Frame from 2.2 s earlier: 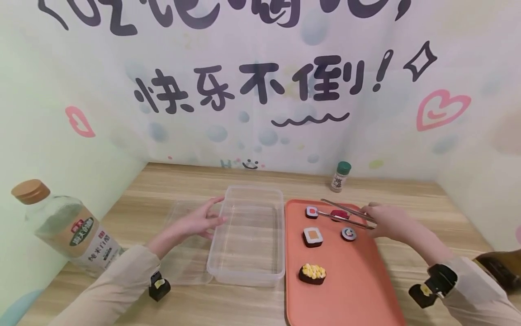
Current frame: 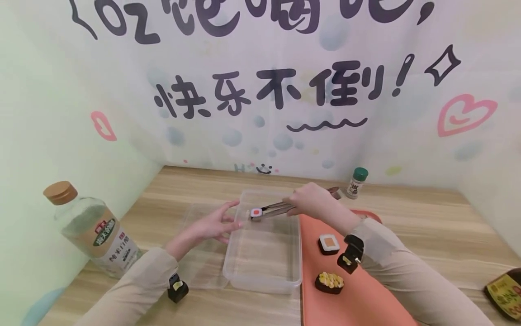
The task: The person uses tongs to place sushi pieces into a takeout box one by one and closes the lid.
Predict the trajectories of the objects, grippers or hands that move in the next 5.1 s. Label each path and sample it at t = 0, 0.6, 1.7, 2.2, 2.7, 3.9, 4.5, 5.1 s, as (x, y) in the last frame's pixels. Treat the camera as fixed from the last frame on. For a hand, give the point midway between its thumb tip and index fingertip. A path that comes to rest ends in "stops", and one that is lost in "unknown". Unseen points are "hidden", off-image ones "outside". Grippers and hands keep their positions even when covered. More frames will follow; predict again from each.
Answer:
metal tongs: (295, 204) (319, 196) (415, 220) (413, 216) (394, 194) (306, 197) (342, 190) (396, 230)
red-topped oval sushi: (356, 222) (356, 222) (355, 221) (348, 213) (327, 192) (277, 217) stops
right hand: (289, 212) (305, 201) (398, 227) (395, 220) (374, 199) (304, 206) (331, 196) (380, 232)

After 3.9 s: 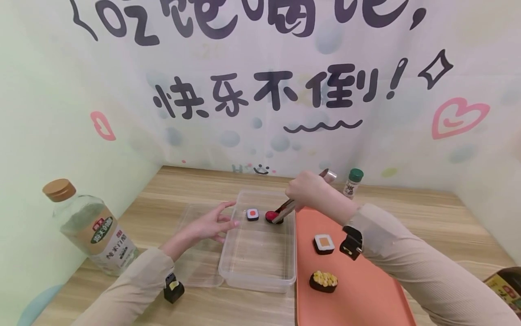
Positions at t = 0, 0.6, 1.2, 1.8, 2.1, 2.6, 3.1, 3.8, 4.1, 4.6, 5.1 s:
metal tongs: (301, 197) (337, 190) (389, 229) (386, 233) (385, 227) (385, 218) (386, 204) (338, 192) (320, 192) (297, 209) (289, 218)
square sushi with orange center: (324, 244) (324, 244) (324, 244) (324, 237) (326, 231) (325, 219) (319, 203) (279, 195) (265, 200) (255, 221) (248, 234)
right hand: (299, 206) (326, 196) (374, 232) (370, 237) (371, 230) (374, 221) (371, 204) (327, 194) (310, 195) (294, 215) (283, 225)

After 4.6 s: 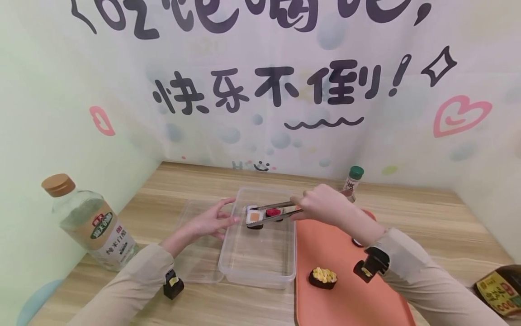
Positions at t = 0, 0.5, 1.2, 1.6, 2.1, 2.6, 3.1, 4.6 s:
metal tongs: (297, 206) (289, 216) (290, 217) (309, 207) (378, 215) (429, 243) (428, 243) (369, 206)
square sushi with orange center: (255, 218) (248, 231) stops
round smiley-face sushi: (357, 242) (357, 242) (357, 242) (357, 242) (357, 242) (357, 242) (361, 237) (302, 201)
right hand: (294, 212) (283, 223) (284, 223) (299, 210) (364, 217) (414, 247) (418, 247) (355, 204)

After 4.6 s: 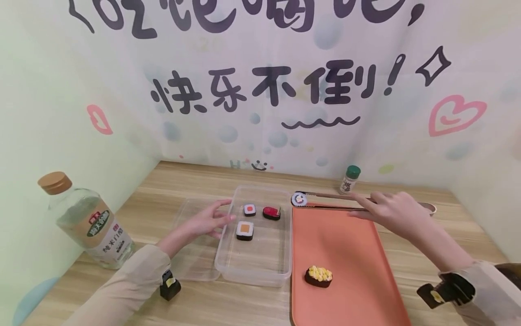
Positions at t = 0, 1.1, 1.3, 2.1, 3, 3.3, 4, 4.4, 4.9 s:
metal tongs: (365, 204) (303, 207) (301, 211) (356, 220) (378, 251) (382, 236) (375, 204) (355, 193) (315, 196)
round smiley-face sushi: (299, 199) (266, 226) (269, 230) stops
yellow corn-topped sushi: (318, 276) (318, 276) (318, 276) (318, 276) (317, 264) (316, 238) (306, 199) (288, 192) (251, 202)
right hand: (351, 202) (300, 216) (298, 218) (344, 224) (370, 253) (375, 232) (370, 201) (346, 192) (308, 197)

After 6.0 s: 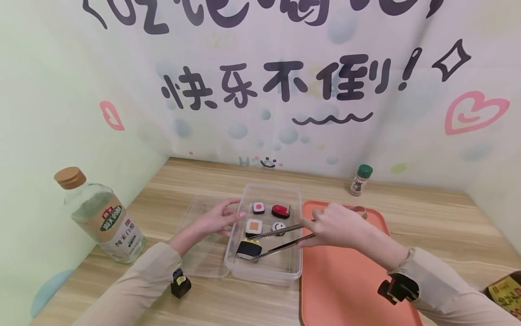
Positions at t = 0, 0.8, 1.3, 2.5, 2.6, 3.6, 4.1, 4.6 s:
metal tongs: (308, 230) (306, 228) (301, 241) (344, 218) (362, 215) (414, 252) (432, 264) (423, 257)
left hand: (241, 206) (243, 205) (243, 205) (242, 205) (243, 206) (243, 205) (243, 205) (226, 204)
right hand: (300, 233) (298, 239) (293, 248) (337, 227) (354, 223) unknown

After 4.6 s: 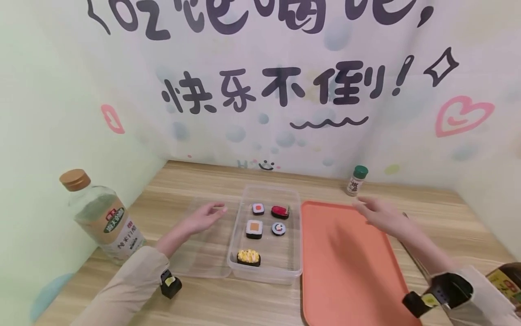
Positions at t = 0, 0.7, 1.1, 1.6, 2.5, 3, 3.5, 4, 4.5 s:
clear plastic lid: (207, 238) (207, 238) (206, 239) (201, 239) (229, 193) (270, 182) (278, 187) (270, 216) (268, 227)
left hand: (226, 206) (197, 208) (190, 211) (185, 210) (197, 182) (238, 172) (244, 184) (243, 194) (245, 206)
right hand: (353, 200) (215, 194) (206, 213) (210, 214) (261, 177) (299, 167) (310, 180) (299, 200) (297, 216)

